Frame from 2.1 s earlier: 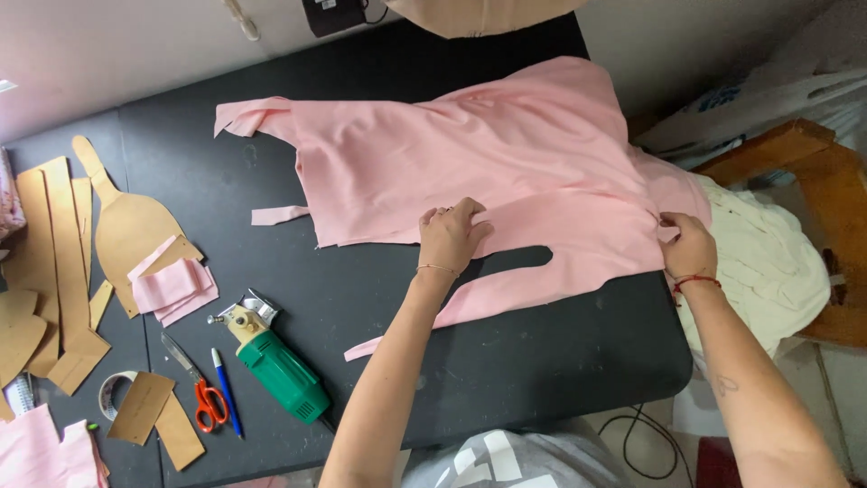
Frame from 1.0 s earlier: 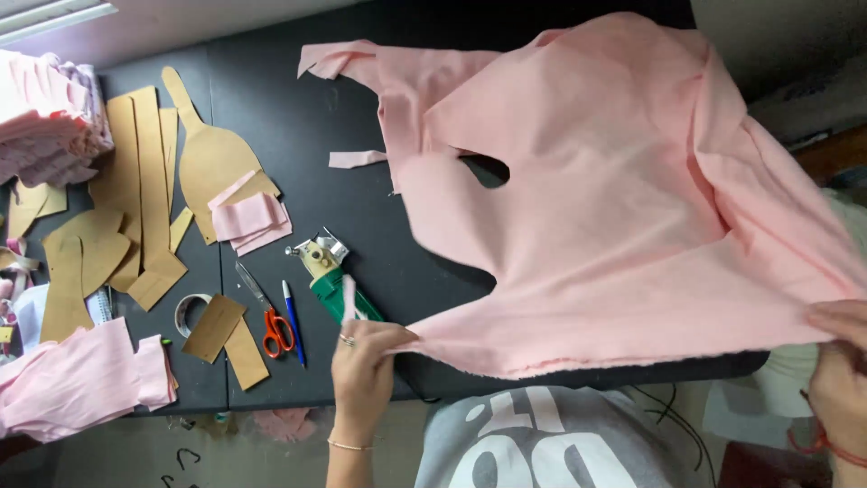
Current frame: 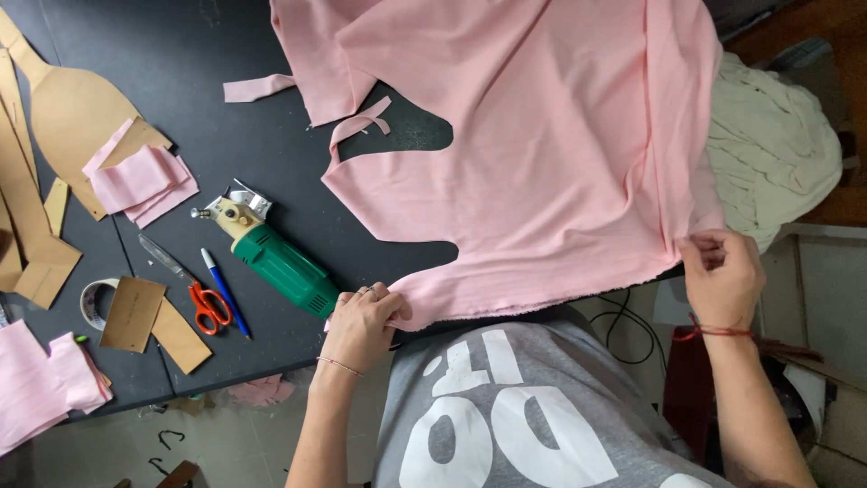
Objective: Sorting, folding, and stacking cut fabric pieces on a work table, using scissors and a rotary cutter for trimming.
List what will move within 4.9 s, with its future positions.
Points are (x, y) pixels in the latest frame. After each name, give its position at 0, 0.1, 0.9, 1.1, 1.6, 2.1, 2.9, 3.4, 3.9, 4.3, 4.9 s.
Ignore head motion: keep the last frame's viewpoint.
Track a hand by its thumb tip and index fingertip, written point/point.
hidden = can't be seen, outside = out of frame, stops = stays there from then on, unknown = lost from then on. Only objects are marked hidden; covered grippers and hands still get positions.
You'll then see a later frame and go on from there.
large pink fabric sheet: (542, 136) (541, 140) (545, 145) (544, 152) (543, 158) (556, 162) (551, 149) (519, 66) (508, 47) (519, 45) (509, 62)
left hand: (382, 318)/(400, 318) (380, 318)/(397, 320) (382, 320)/(399, 324) (380, 319)/(398, 323) (387, 315)/(399, 323) (387, 315)/(399, 322) (408, 306)/(409, 308) (381, 165)/(376, 172) (381, 132)/(375, 105) (384, 80)/(366, 72) (484, 189)/(459, 147)
right hand: (686, 240)/(700, 240) (686, 229)/(697, 232) (767, 264)/(773, 268) (744, 275)/(746, 259) (696, 253)/(710, 257) (706, 270)/(705, 279) (710, 284)/(742, 296) (677, 133)/(700, 127) (612, 105)/(628, 101) (486, 174)/(497, 130) (517, 193)/(520, 153)

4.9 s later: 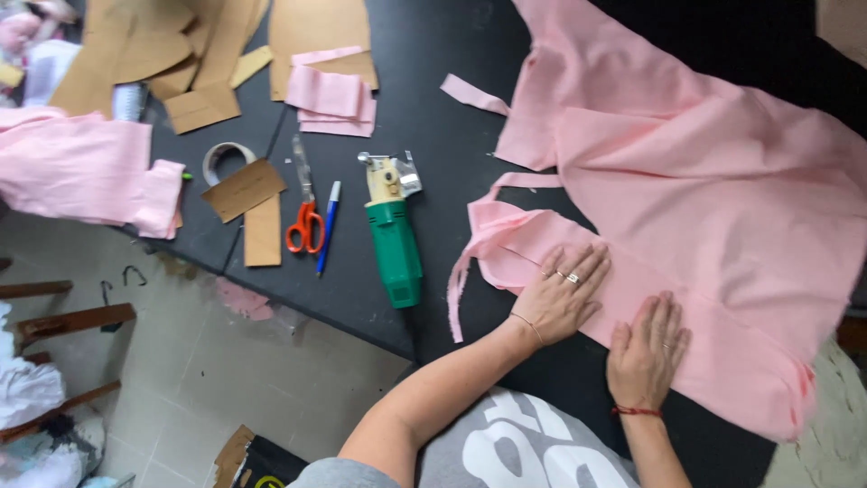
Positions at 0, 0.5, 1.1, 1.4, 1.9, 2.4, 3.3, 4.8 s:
blue pen: (328, 228) (328, 228) (328, 238) (316, 257) (613, 314) (640, 289) (677, 297) (679, 273)
rectangular cardboard template: (263, 232) (263, 232) (266, 229) (260, 241) (554, 325) (601, 290) stops
rectangular cardboard template with writing: (244, 190) (244, 190) (244, 190) (252, 183) (284, 168) stops
left hand: (601, 304)/(611, 261) (364, 275)/(376, 274) (269, 238)/(217, 222) (241, 248)/(235, 240) (532, 289)/(548, 293) (576, 303)/(587, 303) (589, 348)/(614, 325) (600, 292)/(623, 274)
right hand: (622, 325)/(650, 298) (398, 272)/(389, 267) (309, 227)/(311, 228) (298, 248)/(288, 239) (567, 321)/(574, 317) (613, 289)/(633, 288) (687, 296)/(675, 267) (650, 254)/(648, 254)

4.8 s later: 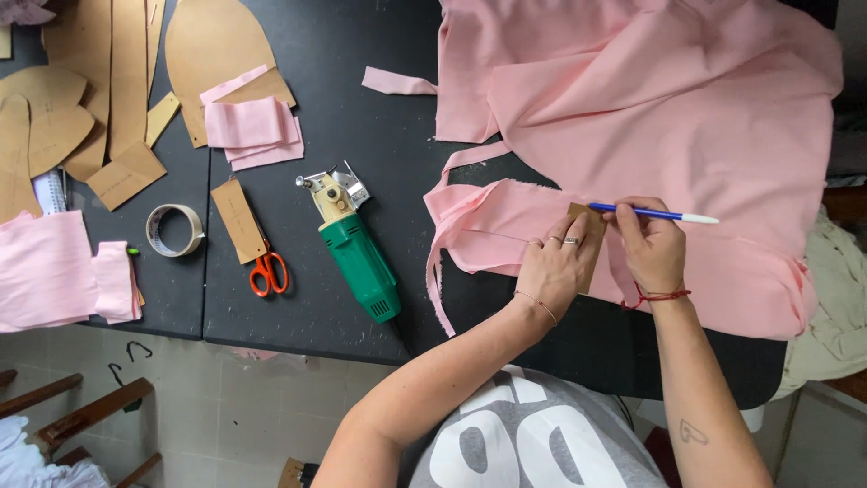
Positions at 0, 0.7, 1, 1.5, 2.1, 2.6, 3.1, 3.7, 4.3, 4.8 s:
blue pen: (653, 213) (659, 343) (622, 316) (601, 314) stops
rectangular cardboard template: (585, 247) (580, 244) (511, 223) (262, 225) stops
green electric rotary cutter: (354, 247) (354, 247) (354, 247) (349, 245) (545, 385) (547, 371) (555, 329) (573, 262) (598, 395) (601, 378)
left hand: (580, 254)/(598, 230) (572, 263)/(593, 231) (483, 255)/(499, 238) (252, 275)/(240, 246) (443, 311)/(465, 299) (511, 300)/(525, 280) (510, 296)/(525, 278) (506, 282)/(520, 277) (532, 306)/(558, 297) (544, 308)/(564, 291)
right hand: (619, 204)/(616, 204) (627, 336)/(631, 338) (586, 332)/(612, 332) (327, 286)/(343, 228) (507, 383)/(528, 372) (491, 360)/(540, 355) (493, 317)/(542, 316) (532, 256)/(550, 260) (565, 387)/(586, 379) (570, 366)/(591, 366)

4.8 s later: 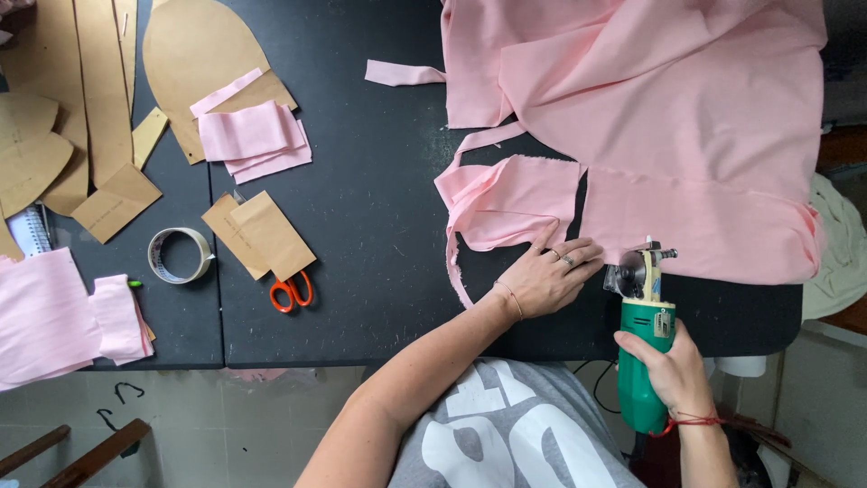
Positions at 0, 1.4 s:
green electric rotary cutter: (646, 342) (722, 197)
right hand: (621, 334)/(637, 331) (725, 229)/(711, 182)

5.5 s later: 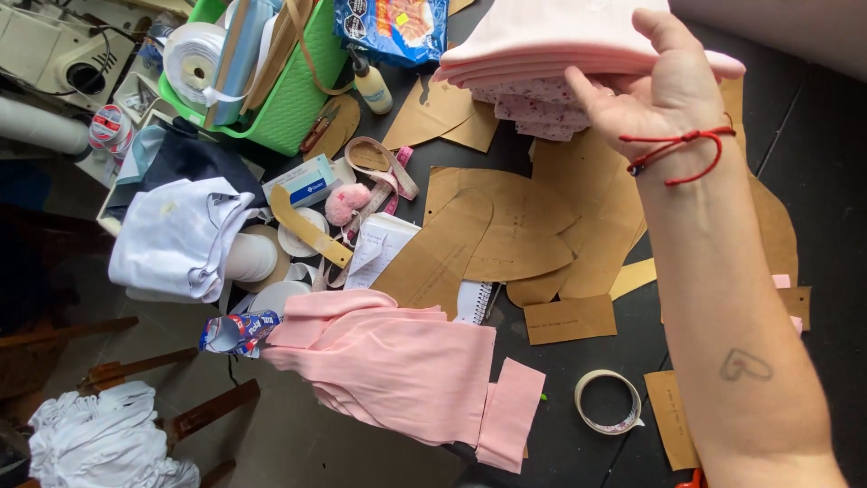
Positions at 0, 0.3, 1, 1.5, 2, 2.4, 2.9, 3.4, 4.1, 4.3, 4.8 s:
thick stack of pink fabric panels: (576, 41) (591, 13) (821, 58) (741, 133) stops
folded floral fabric bundle: (535, 98) (535, 98) (535, 98) outside (793, 207) (778, 87) (751, 108) stops
folded floral fabric bundle: hidden hidden hidden outside outside (628, 5) outside (824, 119) stops
bundle of long floral fabric strips: hidden hidden hidden hidden hidden hidden outside (638, 2) outside outside outside
right hand: (636, 10)/(607, 33) outside/(626, 11) outside (704, 277)/(659, 277) outside/(847, 129) outside (862, 111)/(864, 85) (821, 180)/(810, 173) outside/(786, 463) outside outside

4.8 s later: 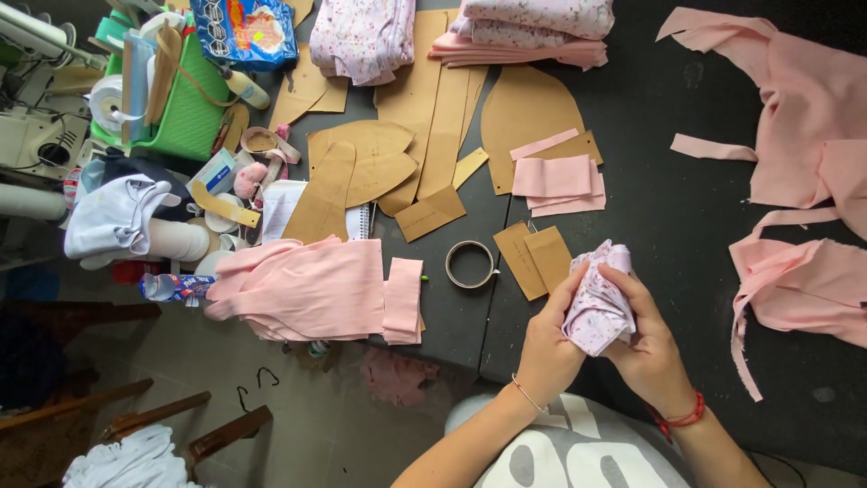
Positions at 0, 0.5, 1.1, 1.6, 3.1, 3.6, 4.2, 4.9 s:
bundle of long floral fabric strips: (599, 298) (567, 300) (556, 299) (602, 295) (602, 295) (602, 295) (603, 306) (644, 304)
small stack of pink fabric rectangles: (558, 183) (558, 183) (558, 183) (558, 183) (716, 238) (610, 314) (603, 316) hidden
small pink fabric rectangle: (543, 144) (543, 144) (543, 144) (543, 144) (551, 165) (562, 232) (586, 300) hidden
left hand: (601, 318)/(590, 264) (485, 286)/(495, 271) (452, 295)/(441, 280) (512, 205)/(503, 188) (544, 175)/(518, 156) (583, 224)/(571, 201) (475, 298)/(449, 269) (651, 295)/(647, 296)
right hand: (589, 333)/(602, 271) (650, 336)/(675, 270) (651, 337)/(657, 313) (780, 335)/(818, 318) (731, 237)/(745, 227) (671, 320)/(681, 297) (724, 329)/(741, 335) (651, 312)/(650, 295)

